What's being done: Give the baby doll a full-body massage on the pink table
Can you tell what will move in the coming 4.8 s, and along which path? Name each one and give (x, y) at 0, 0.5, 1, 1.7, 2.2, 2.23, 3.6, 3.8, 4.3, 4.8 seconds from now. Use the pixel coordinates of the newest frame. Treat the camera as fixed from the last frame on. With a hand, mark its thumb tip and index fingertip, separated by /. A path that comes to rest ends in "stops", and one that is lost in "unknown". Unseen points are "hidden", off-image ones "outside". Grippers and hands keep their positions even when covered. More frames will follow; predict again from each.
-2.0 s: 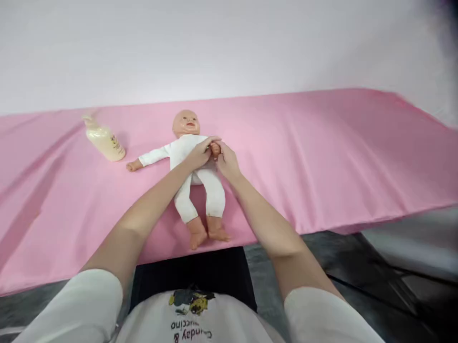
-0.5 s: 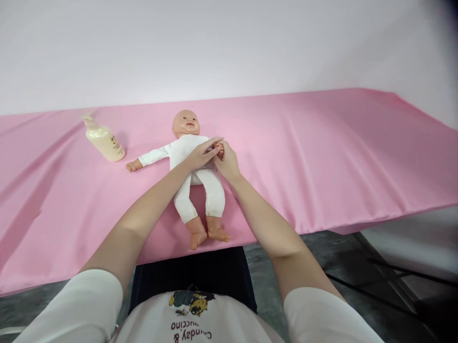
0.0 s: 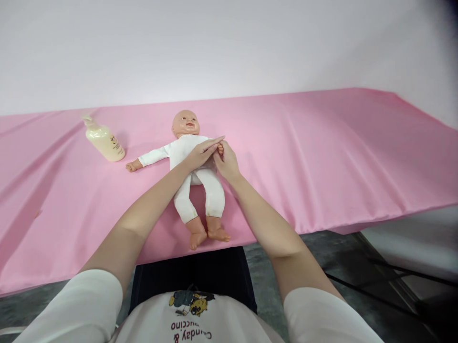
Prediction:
left hand: (217, 145)/(226, 139) (219, 147)/(225, 140) (220, 148)/(221, 129) (222, 151)/(225, 136) (219, 154)/(224, 136) (219, 154)/(224, 136) (211, 151)/(223, 140) (211, 152)/(222, 138) (211, 159)/(223, 138) (210, 156)/(222, 137)
right hand: (214, 150)/(212, 146) (212, 151)/(210, 142) (216, 149)/(210, 136) (212, 154)/(212, 140) (215, 157)/(214, 139) (215, 157)/(214, 139) (220, 155)/(213, 142) stops

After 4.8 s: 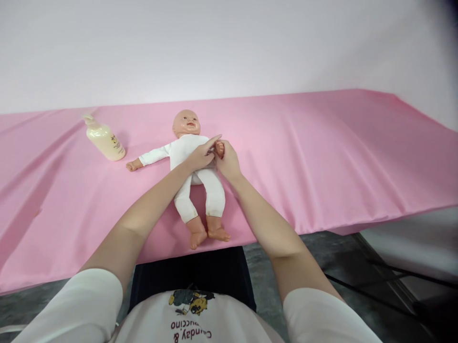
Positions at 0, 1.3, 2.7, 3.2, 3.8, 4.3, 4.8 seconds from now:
baby doll in white onesie: (195, 168) (195, 167) hidden (193, 168) (189, 167) stops
left hand: (210, 156)/(223, 137) (214, 155)/(221, 135) (146, 156)/(150, 153) (151, 154)/(148, 155) (167, 165)/(165, 164) (170, 170)/(168, 167) (169, 171)/(169, 165)
right hand: (216, 152)/(214, 144) (219, 146)/(227, 129) unknown

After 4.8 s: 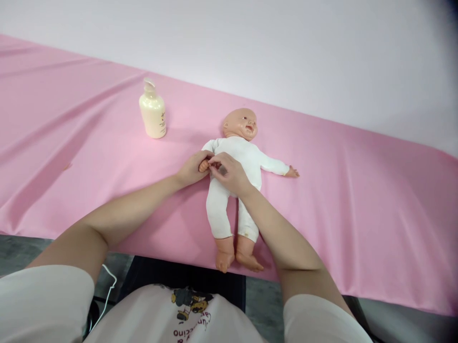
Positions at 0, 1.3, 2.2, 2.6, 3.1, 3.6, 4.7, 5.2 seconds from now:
left hand: (211, 168)/(214, 162) (216, 175)/(214, 144) (213, 160)/(210, 158) (216, 171)/(211, 143) (213, 163)/(204, 139) (212, 156)/(208, 146) (209, 155)/(206, 151) (205, 149)/(202, 152)
right hand: (211, 167)/(208, 165) (213, 170)/(205, 155) (214, 164)/(212, 156) (212, 171)/(208, 173) (215, 167)/(208, 154) stops

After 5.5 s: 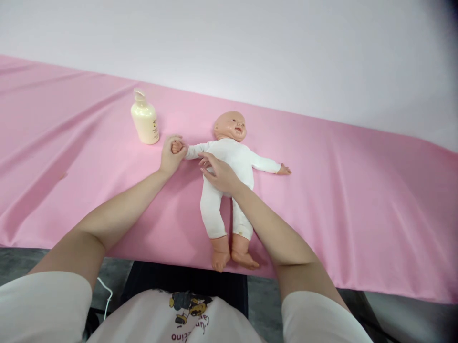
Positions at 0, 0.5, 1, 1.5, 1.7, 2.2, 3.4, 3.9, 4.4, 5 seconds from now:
baby doll in white onesie: (228, 171) (227, 170) (228, 174) (233, 176) stops
left hand: (185, 147)/(182, 144) (169, 135)/(169, 136) (170, 145)/(175, 140) (209, 274)/(229, 255) (216, 257)/(228, 264) (213, 272)/(229, 283) (221, 268)/(228, 273) (216, 268)/(230, 257) (220, 262)/(230, 249) (219, 256)/(216, 249)
right hand: (203, 170)/(197, 156) (203, 169)/(195, 162) (225, 202)/(203, 198) (217, 220)/(210, 207) (219, 223)/(216, 206) (217, 258)/(206, 237) (222, 271)/(217, 248) (221, 266)/(227, 251) (218, 272)/(228, 252) (218, 252)/(227, 251)

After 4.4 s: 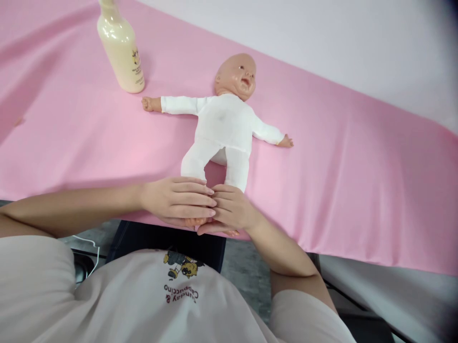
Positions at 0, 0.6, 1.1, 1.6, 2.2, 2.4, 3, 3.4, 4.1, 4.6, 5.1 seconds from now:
left hand: (198, 225)/(210, 214) (196, 220)/(194, 212) (197, 222)/(173, 211) (194, 224)/(176, 215) (194, 222)/(205, 210) (194, 221)/(199, 211) (190, 222)/(199, 219) (183, 223)/(181, 225) (192, 226)/(186, 221) (191, 233)/(216, 219) (196, 220)/(218, 205)
right hand: (195, 234)/(208, 216) (198, 216)/(208, 215) (204, 212)/(211, 214) (211, 212)/(220, 217) (195, 222)/(209, 215) (195, 228)/(209, 214) (230, 157)/(237, 160) (223, 169)/(226, 176) (228, 168)/(243, 156) (234, 159)/(241, 153) (213, 212)/(213, 197)

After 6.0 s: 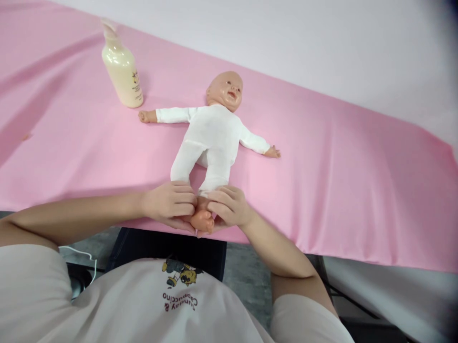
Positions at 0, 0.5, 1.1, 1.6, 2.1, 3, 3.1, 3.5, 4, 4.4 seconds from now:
left hand: (195, 233)/(188, 216) (195, 227)/(185, 215) (195, 226)/(188, 215) (196, 223)/(192, 215) (196, 220)/(191, 217) (195, 226)/(206, 224) (195, 226)/(206, 224) (194, 223)/(202, 221) (193, 219)/(196, 220) (192, 225)/(204, 223)
right hand: (198, 224)/(208, 212) (198, 220)/(210, 220) (205, 235)/(212, 225) (197, 223)/(197, 204) (206, 233)/(201, 212) (217, 227)/(205, 217) (212, 229)/(201, 215) (197, 220)/(200, 203) (200, 216)/(207, 210) (208, 239)/(204, 205)

